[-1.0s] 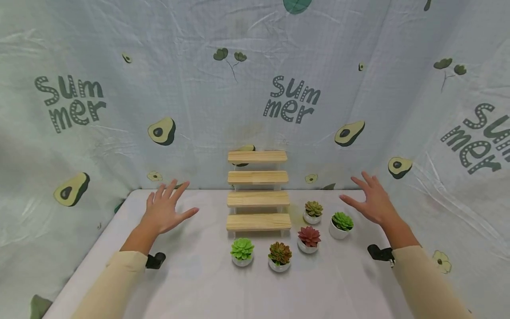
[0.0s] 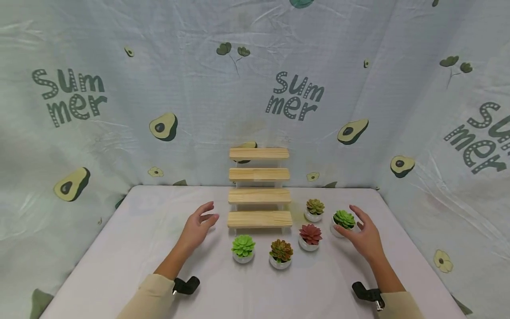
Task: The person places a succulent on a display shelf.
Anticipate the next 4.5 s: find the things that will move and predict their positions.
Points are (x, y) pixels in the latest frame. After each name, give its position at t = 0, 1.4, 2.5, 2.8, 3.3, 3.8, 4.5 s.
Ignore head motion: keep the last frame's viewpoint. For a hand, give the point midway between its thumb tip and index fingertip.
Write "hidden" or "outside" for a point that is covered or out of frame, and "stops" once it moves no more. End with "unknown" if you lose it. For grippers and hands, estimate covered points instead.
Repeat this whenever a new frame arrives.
green succulent in tall white pot: (343, 222) (343, 223) (334, 208) (323, 200) (307, 186) (285, 172) (267, 155)
left hand: (213, 208) (228, 217) stops
right hand: (340, 215) (340, 220) (329, 206) (319, 199) (304, 185) (282, 171) (264, 153)

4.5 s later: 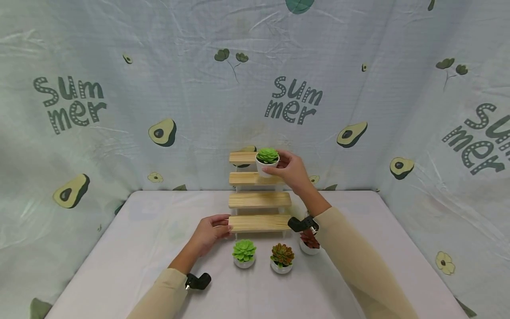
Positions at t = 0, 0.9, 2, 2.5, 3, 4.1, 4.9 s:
green succulent in tall white pot: (267, 161) (246, 145) stops
right hand: (264, 159) (242, 143) (244, 145) (254, 150) (271, 164) (306, 221) (309, 235)

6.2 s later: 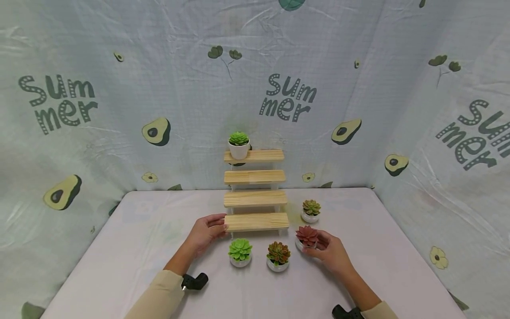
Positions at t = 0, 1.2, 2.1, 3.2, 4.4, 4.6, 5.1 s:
red succulent in white pot: (307, 238) (298, 208) (286, 174) (277, 152) (272, 146) stops
right hand: (302, 239) (292, 210) (281, 176) (274, 153) (268, 148) (268, 147) (289, 161)

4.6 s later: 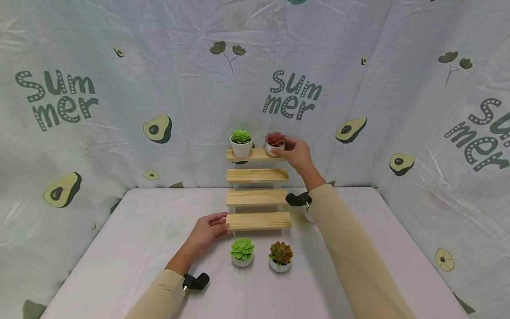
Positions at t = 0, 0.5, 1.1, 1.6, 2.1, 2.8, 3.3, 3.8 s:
right hand: (272, 146) (292, 160) (305, 196) (309, 203) (310, 206) stops

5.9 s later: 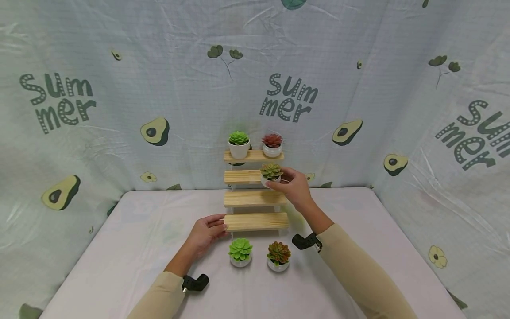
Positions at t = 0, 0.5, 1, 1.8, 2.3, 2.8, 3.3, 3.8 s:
olive succulent in white pot: (271, 175) (253, 171) (244, 168) (238, 168) stops
right hand: (266, 176) (250, 171) (242, 168) (236, 169) (239, 170) (253, 183) (268, 213) (272, 236)

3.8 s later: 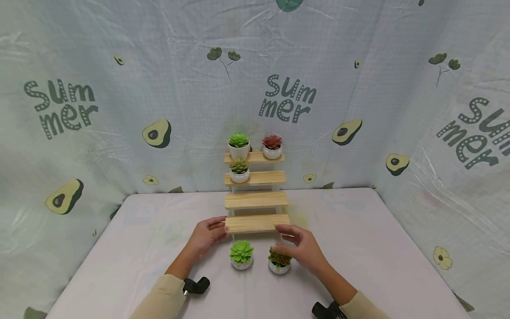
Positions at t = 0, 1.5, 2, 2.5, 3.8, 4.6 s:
orange-green succulent in white pot: (279, 259) (279, 256) (278, 235) (279, 212) (274, 178) (273, 169)
right hand: (273, 237) (274, 256) (274, 236) (274, 212) (271, 179) (269, 169)

